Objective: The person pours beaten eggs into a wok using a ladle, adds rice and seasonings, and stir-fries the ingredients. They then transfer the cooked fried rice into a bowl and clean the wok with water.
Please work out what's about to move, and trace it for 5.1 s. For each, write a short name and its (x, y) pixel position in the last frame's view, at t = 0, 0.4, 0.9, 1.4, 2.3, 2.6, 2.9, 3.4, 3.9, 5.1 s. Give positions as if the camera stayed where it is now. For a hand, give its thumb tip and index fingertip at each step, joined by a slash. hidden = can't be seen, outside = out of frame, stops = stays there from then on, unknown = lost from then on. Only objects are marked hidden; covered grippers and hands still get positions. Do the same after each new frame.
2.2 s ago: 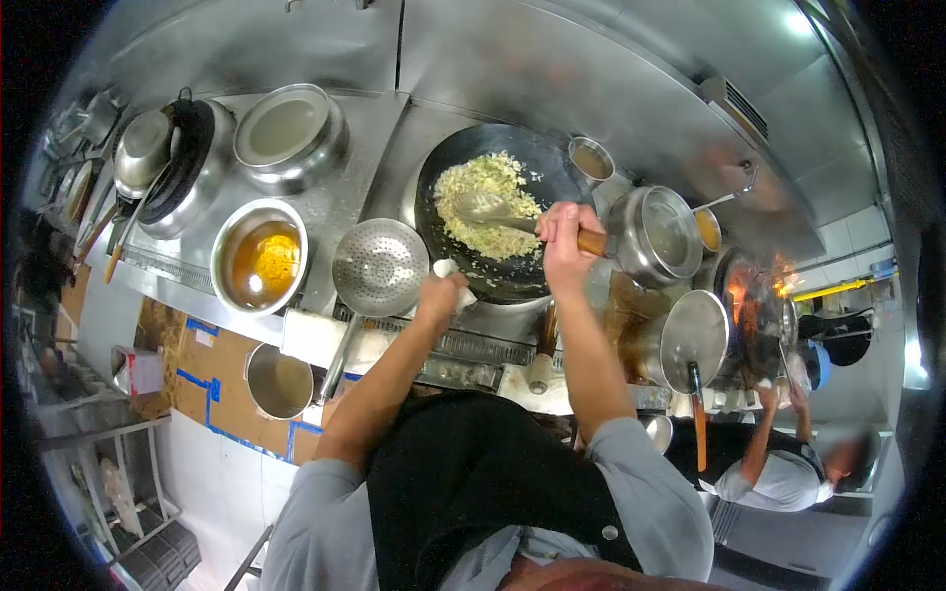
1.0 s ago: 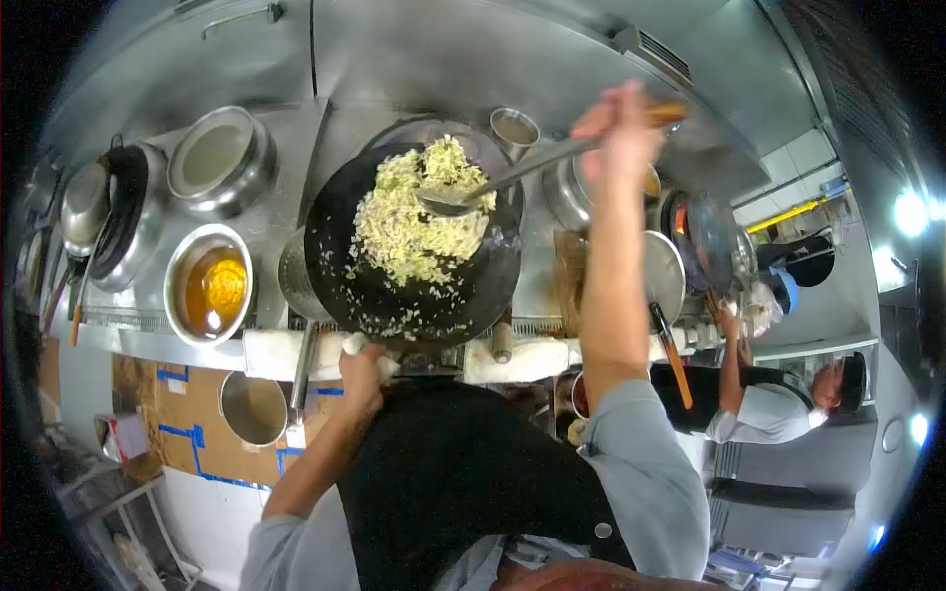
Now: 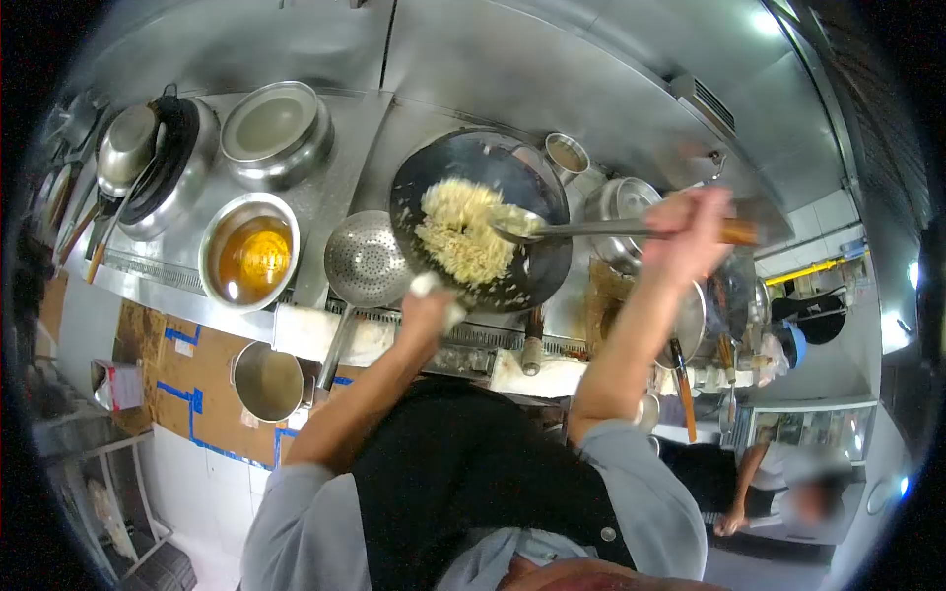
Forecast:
large black wok: (480, 220) (479, 229) (490, 213) (497, 199) (495, 208) (495, 219) (474, 245) (487, 223) (503, 200) (490, 218)
steel ladle with wooden handle: (606, 228) (626, 235) (562, 229) (559, 207) (544, 221) (604, 235) (625, 220) (627, 246) (574, 206) (553, 237)
folded white cloth: (436, 297) (431, 316) (441, 285) (451, 266) (447, 276) (444, 288) (411, 339) (431, 305) (453, 265) (432, 306)
left hand: (443, 305)/(441, 297) (443, 313)/(441, 300) (451, 289)/(450, 281) (459, 263)/(456, 260) (452, 278)/(452, 277) (452, 295)/(451, 291) (436, 323)/(432, 310) (443, 299)/(444, 297) (462, 263)/(461, 260) (441, 293)/(443, 294)
right hand: (702, 183)/(674, 193) (719, 183)/(695, 196) (629, 227)/(615, 242) (596, 183)/(585, 192) (590, 198)/(582, 218) (689, 174)/(663, 183) (720, 172)/(695, 178) (710, 231)/(690, 239) (600, 178)/(593, 190) (570, 257)/(580, 241)

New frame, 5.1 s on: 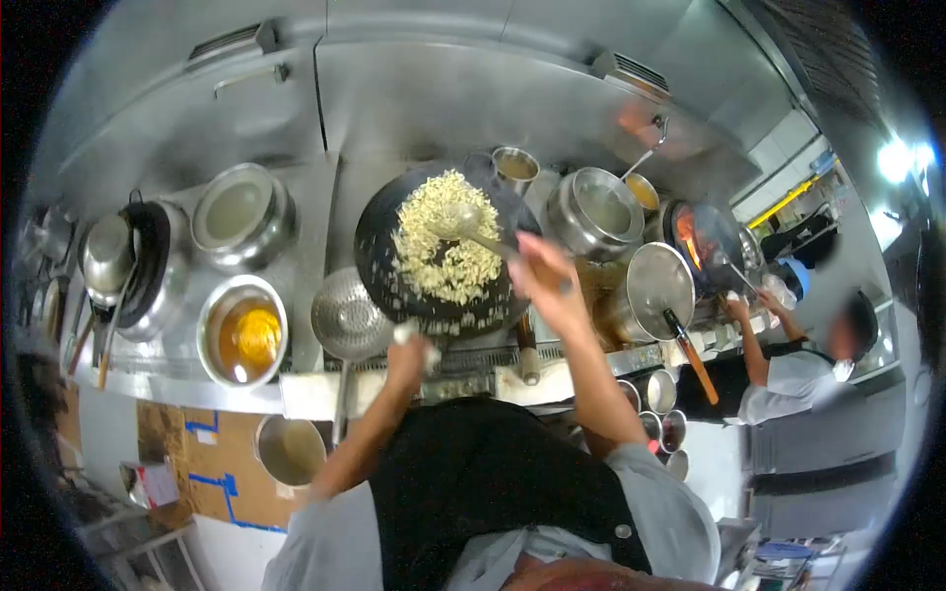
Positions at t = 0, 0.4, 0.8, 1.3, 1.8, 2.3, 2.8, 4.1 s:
steel ladle with wooden handle: (500, 250) (488, 297) (540, 277) (542, 321) (546, 252) (482, 327) (505, 339) (504, 301)
folded white cloth: (417, 343) (419, 299) (421, 300) (423, 304) (417, 337) (423, 350) (418, 351) (408, 363)
left hand: (421, 329)/(424, 330) (427, 293)/(427, 292) (430, 294)/(430, 293) (432, 300)/(433, 298) (422, 326)/(424, 324) (432, 333)/(431, 325) (430, 343)/(427, 337) (422, 348)/(420, 341)
right hand: (520, 263)/(527, 246) (488, 324)/(489, 304) (560, 332)/(561, 296) (561, 367)/(560, 331) (563, 298)/(564, 267) (507, 346)/(492, 337) (533, 383)/(531, 342) (524, 353)/(524, 313)

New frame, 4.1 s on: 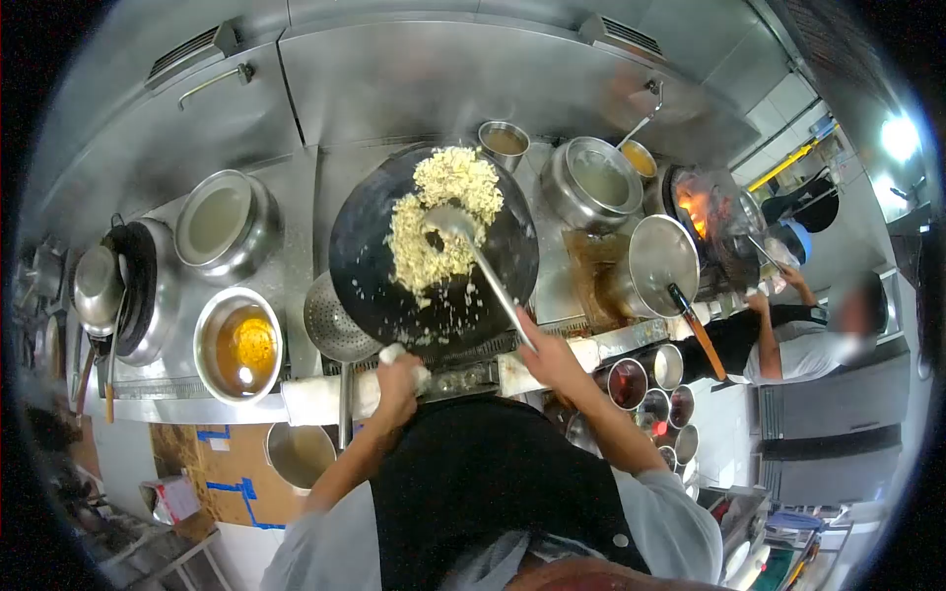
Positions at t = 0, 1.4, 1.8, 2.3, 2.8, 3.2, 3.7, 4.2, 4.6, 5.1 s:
large black wok: (433, 251) (444, 219) stops
steel ladle with wooden handle: (500, 293) (485, 276) (481, 279) (468, 229) (489, 237) (489, 260) (507, 269) (510, 322) (552, 217) (514, 303)
folded white cloth: (405, 365) (357, 425) (358, 411) (366, 398) (373, 394) (378, 384) (414, 316) (418, 310) (418, 298) (415, 312)
left hand: (418, 348)/(415, 340) (368, 418)/(362, 407) (366, 405)/(362, 395) (374, 396)/(371, 382) (379, 395)/(378, 382) (387, 370)/(390, 360) (399, 289)/(420, 298) (429, 313)/(428, 312) (426, 298)/(426, 296) (423, 314)/(416, 308)
right hand: (525, 346)/(522, 305) (494, 306)/(494, 277) (501, 313)/(496, 285) (479, 268)/(483, 235) (507, 289)/(501, 252) (512, 310)/(505, 271) (521, 322)/(527, 280) (544, 370)/(532, 328) (560, 278)/(554, 249) (549, 345)/(536, 312)

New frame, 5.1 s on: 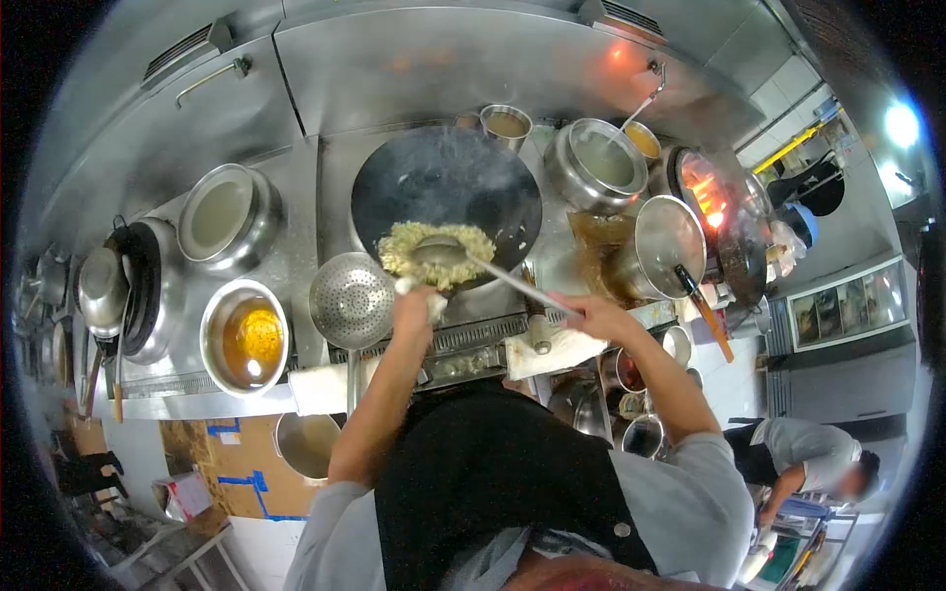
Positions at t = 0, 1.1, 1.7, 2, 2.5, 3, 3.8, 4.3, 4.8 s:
large black wok: (446, 208) (451, 209) (450, 238) (448, 231) (449, 204) stops
steel ladle with wooden handle: (520, 285) (463, 286) (544, 312) (530, 252) (544, 222) (488, 255) (477, 245) (523, 222) (564, 267)
folded white cloth: (421, 297) (422, 292) (444, 338) (448, 343) (419, 347) (388, 435) (433, 382) (442, 345) (437, 290)
left hand: (429, 299)/(422, 293) (433, 291)/(433, 289) (453, 329)/(449, 327) (455, 329)/(453, 325) (426, 337)/(424, 331) (401, 430)/(391, 416) (444, 375)/(439, 364) (439, 325)/(447, 326) (442, 280)/(445, 280)
right hand: (557, 326)/(543, 293) (488, 308)/(483, 310) (586, 349)/(573, 309) (558, 307)/(552, 270) (553, 264)/(553, 231) (510, 290)/(503, 260) (514, 282)/(496, 250) (544, 273)/(538, 234) (587, 321)/(585, 283)

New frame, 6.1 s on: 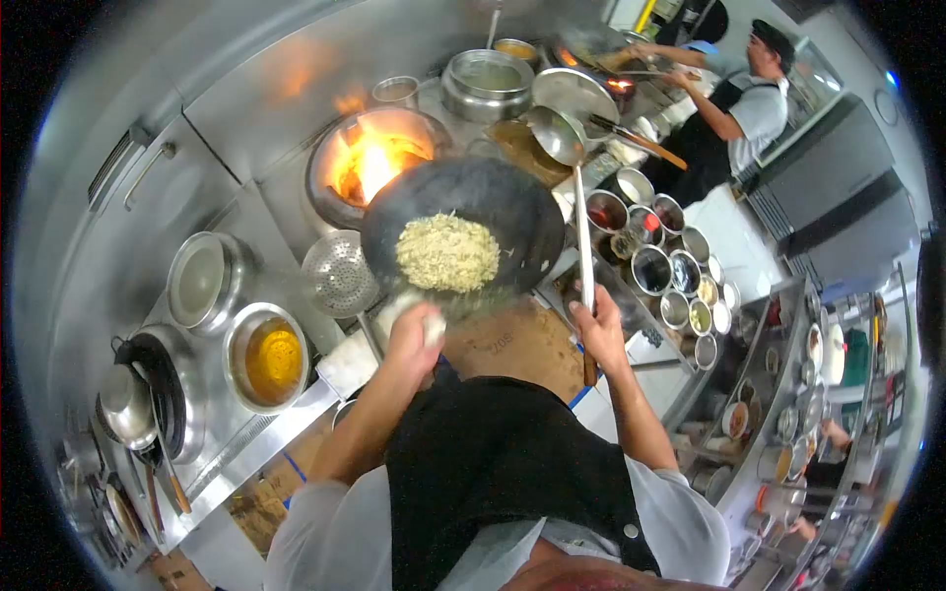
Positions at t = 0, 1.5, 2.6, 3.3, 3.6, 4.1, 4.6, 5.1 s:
large black wok: (463, 233) (529, 478) (635, 537) (656, 527) (665, 525) (636, 523) (683, 539) (710, 531)
steel ladle with wooden handle: (582, 236) (516, 572) outside outside outside outside outside outside
folded white cloth: (426, 322) (462, 533) (584, 577) (606, 550) (585, 564) (600, 561) (644, 584) (676, 565)
left hand: (431, 305)/(426, 308) (477, 533)/(475, 529) (589, 580)/(589, 575) (610, 554)/(611, 550) (597, 564)/(602, 559) (605, 565)/(606, 561) (648, 586)/(648, 583) (679, 567)/(681, 563)
right hand: (578, 304)/(580, 289) (517, 583)/(517, 584) outside outside outside outside outside outside

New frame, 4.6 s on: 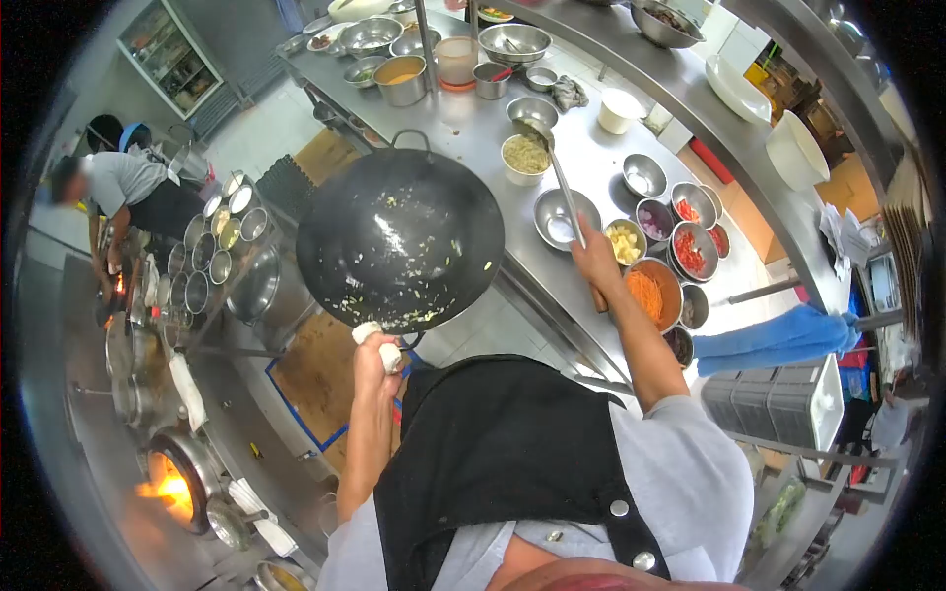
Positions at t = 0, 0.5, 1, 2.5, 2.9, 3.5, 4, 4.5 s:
large black wok: (401, 241) (404, 184) (340, 135) (413, 119) (340, 294) (189, 477) (161, 498) (152, 489)
steel ladle with wooden handle: (568, 199) (489, 239) (402, 233) (573, 130) (414, 255) (190, 388) (121, 430) (135, 447)
folded white cloth: (378, 344) (381, 280) (286, 214) (389, 206) (345, 390) (235, 524) (192, 519) (171, 500)
left hand: (388, 334)/(384, 333) (387, 272)/(383, 269) (297, 209)/(294, 207) (394, 196)/(390, 195) (349, 381)/(348, 380) (229, 516)/(231, 517) (186, 513)/(190, 517) (168, 497)/(171, 498)
right hand: (575, 241)/(582, 211) (520, 284)/(522, 258) (446, 264)/(433, 235) (624, 177)/(613, 148) (459, 280)/(474, 281) (219, 398)/(225, 390) (131, 426)/(132, 425) (139, 447)/(140, 444)

